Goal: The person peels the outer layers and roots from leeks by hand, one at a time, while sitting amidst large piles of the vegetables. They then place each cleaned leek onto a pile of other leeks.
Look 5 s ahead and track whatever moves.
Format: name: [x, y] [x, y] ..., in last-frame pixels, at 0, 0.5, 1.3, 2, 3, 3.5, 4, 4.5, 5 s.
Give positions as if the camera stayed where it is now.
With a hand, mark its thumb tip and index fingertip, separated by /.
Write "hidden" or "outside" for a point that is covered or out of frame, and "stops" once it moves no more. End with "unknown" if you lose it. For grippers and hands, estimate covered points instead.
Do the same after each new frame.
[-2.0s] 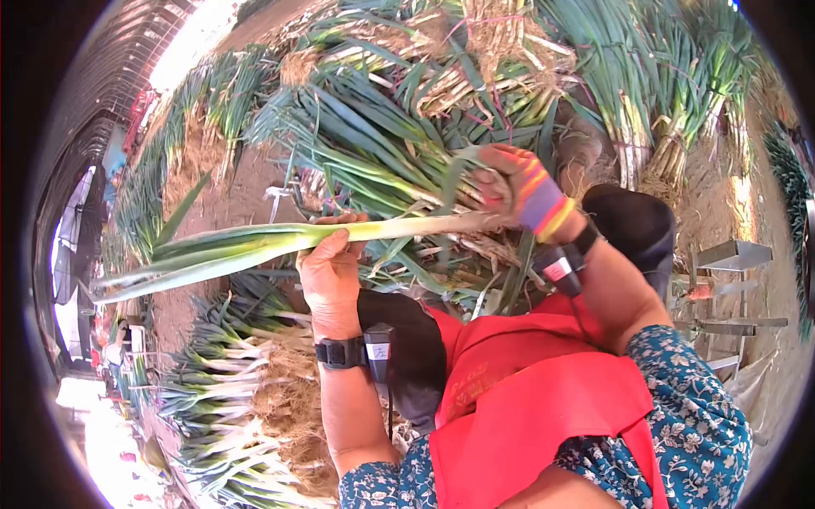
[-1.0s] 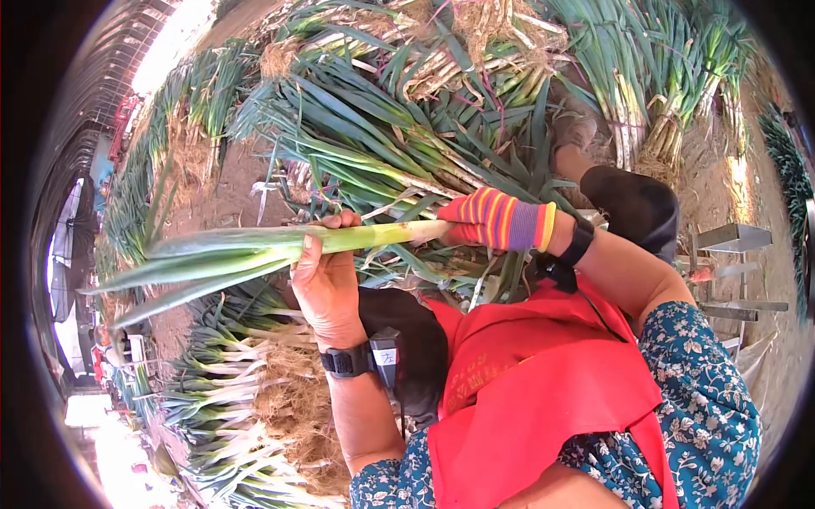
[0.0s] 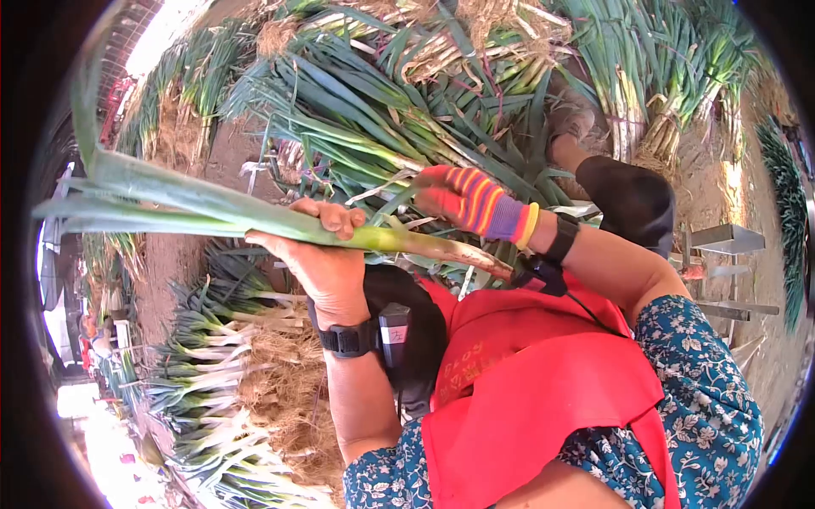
leek with green leaves and white stalk: [331, 233] [322, 248] [317, 252] [301, 234] [329, 221] [309, 240] [320, 231] [328, 227] [290, 275]
left hand: [244, 238]/[310, 214] [228, 267]/[281, 236] [261, 235]/[294, 235] [255, 231]/[302, 213] [324, 202]/[327, 198] [287, 229]/[290, 222] [297, 212]/[303, 213] [286, 213]/[314, 206] [238, 275]/[258, 267]
right hand: [420, 201]/[412, 193] [522, 206]/[526, 203] [431, 275]/[419, 259] [438, 276]/[429, 253] [350, 249]/[332, 209] [511, 196]/[507, 162] [431, 242]/[437, 236] [450, 234]/[454, 227] [585, 187]/[588, 186]

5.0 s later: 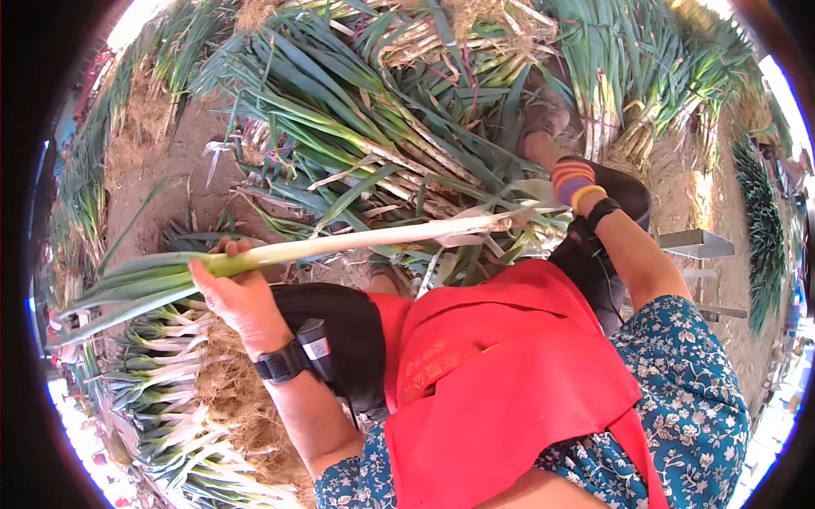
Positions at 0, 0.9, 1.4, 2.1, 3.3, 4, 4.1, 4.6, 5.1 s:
leek with green leaves and white stalk: [248, 260] [256, 244] [229, 278] hidden hidden hidden hidden hidden hidden
leek with green leaves and white stalk: hidden hidden hidden [346, 136] [352, 104] [273, 154] [260, 158] [292, 137] [355, 137]
left hand: [193, 258]/[215, 250] [205, 224]/[221, 233] [183, 261]/[200, 271] [145, 441]/[140, 437] [358, 113]/[356, 108] [254, 140]/[244, 135] [236, 149]/[230, 142] [260, 133]/[267, 126] [324, 127]/[338, 118]
right hand: [557, 183]/[560, 182] [438, 208]/[388, 257] [536, 221]/[535, 217] [421, 186]/[421, 178] [368, 131]/[365, 114] [480, 200]/[481, 174] [518, 206]/[518, 187] [402, 196]/[412, 160] [377, 141]/[371, 128]

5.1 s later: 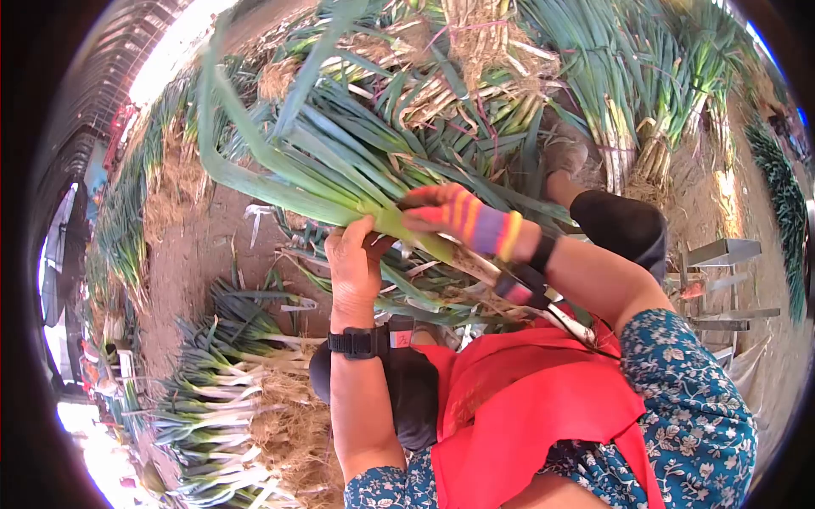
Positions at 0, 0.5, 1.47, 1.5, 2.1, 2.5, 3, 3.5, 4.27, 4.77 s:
leek with green leaves and white stalk: [388, 223] [381, 216] [409, 249] [409, 250] [333, 267] [276, 316] [293, 332] [291, 332] [312, 327] [350, 317]
left hand: [360, 216]/[371, 205] [368, 202]/[372, 198] [425, 243]/[429, 245] [427, 244]/[432, 247] [349, 262]/[372, 256] [248, 311]/[268, 301] [251, 321]/[272, 319] [260, 327]/[275, 324] [273, 319]/[290, 319] [345, 310]/[351, 301]
right hand: [407, 227]/[401, 211] [392, 214]/[383, 200] [498, 295]/[498, 282] [499, 294]/[499, 284] [530, 270]/[536, 264] [506, 266]/[500, 230] [491, 313]/[487, 319] [492, 282]/[477, 251] [479, 306]/[472, 288] [515, 305]/[508, 294]

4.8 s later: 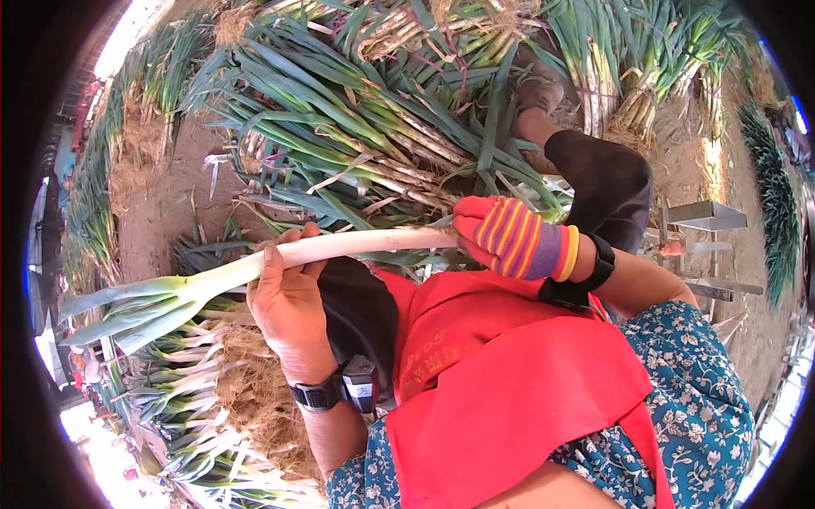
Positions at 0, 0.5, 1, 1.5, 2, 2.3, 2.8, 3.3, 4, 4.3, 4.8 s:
leek with green leaves and white stalk: [274, 258] [282, 267] [274, 266] [286, 275] [289, 278] [289, 276] [296, 277] [293, 284] [279, 279] [276, 275] [274, 253]
left hand: [267, 250]/[276, 239] [255, 283]/[254, 261] [241, 274]/[251, 260] [290, 260]/[302, 251] [312, 265]/[312, 255] [295, 262]/[300, 251] [315, 268]/[320, 257] [317, 286]/[305, 266] [374, 265]/[366, 251] [343, 245]/[342, 242] [281, 251]/[303, 239]
right hand: [470, 242]/[462, 228] [497, 172]/[493, 175] [486, 220]/[481, 174] [470, 236]/[462, 208] [469, 217]/[469, 200] [473, 233]/[465, 201] [482, 218]/[473, 206] [484, 225]/[474, 209] [483, 226]/[491, 218] [487, 135]/[488, 155] [446, 235]/[423, 195]

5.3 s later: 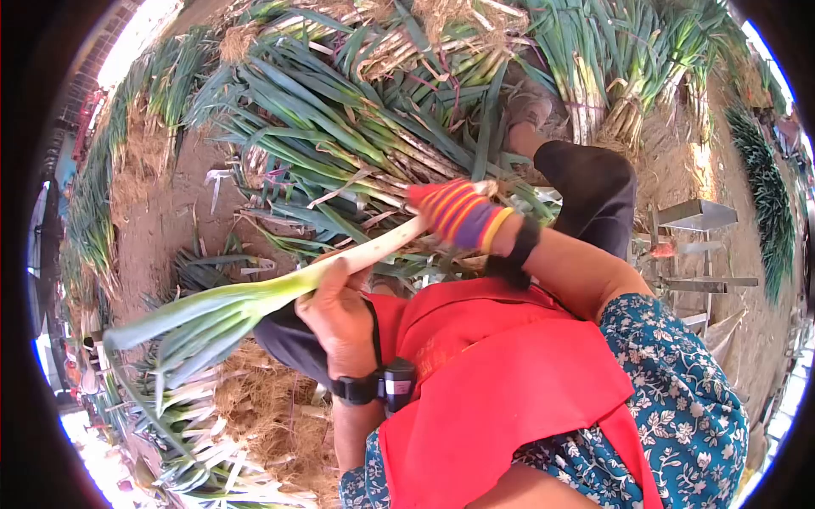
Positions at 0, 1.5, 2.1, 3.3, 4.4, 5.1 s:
leek with green leaves and white stalk: [312, 275] [209, 328] hidden hidden hidden hidden
leek with green leaves and white stalk: hidden hidden [339, 165] [352, 117] [392, 106] [301, 155]
left hand: [332, 264]/[330, 253] [235, 306]/[226, 299] [210, 269]/[209, 264] [369, 120]/[362, 103] [430, 138]/[426, 136] [330, 156]/[324, 137]
right hand: [426, 217]/[418, 198] [455, 230]/[450, 214] [412, 198]/[413, 183] [458, 231]/[439, 240] [486, 207]/[476, 192] [414, 202]/[411, 168]

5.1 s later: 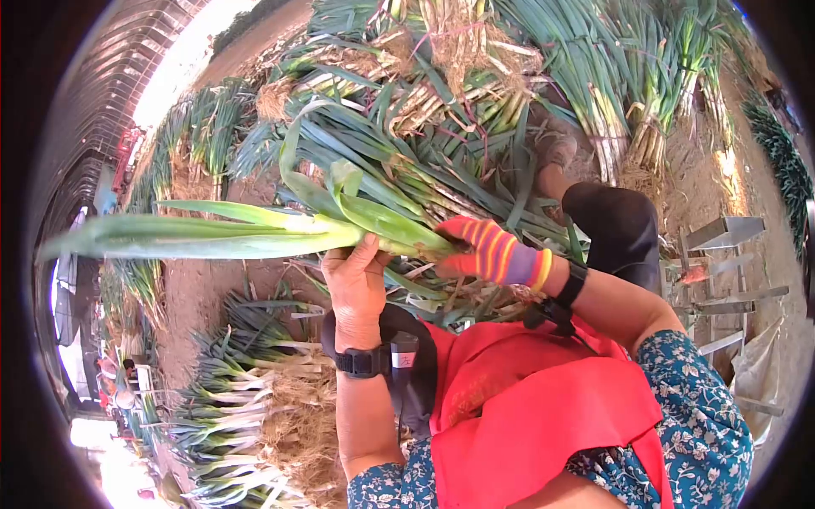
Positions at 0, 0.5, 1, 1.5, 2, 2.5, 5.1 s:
leek with green leaves and white stalk: [344, 233] [306, 261] [328, 248] [336, 241] [315, 271] [320, 248] [418, 246]
left hand: [368, 234]/[362, 216] [322, 256]/[320, 247] [343, 253]/[350, 238] [352, 235]/[361, 230] [327, 256]/[320, 256] [326, 250]/[343, 238] [380, 226]/[384, 230]
right hand: [442, 269]/[440, 236] [506, 246]/[511, 230] [381, 277]/[364, 247] [406, 347]/[410, 339] [526, 287]/[522, 278] [438, 288]/[444, 270] [501, 307]/[493, 287]

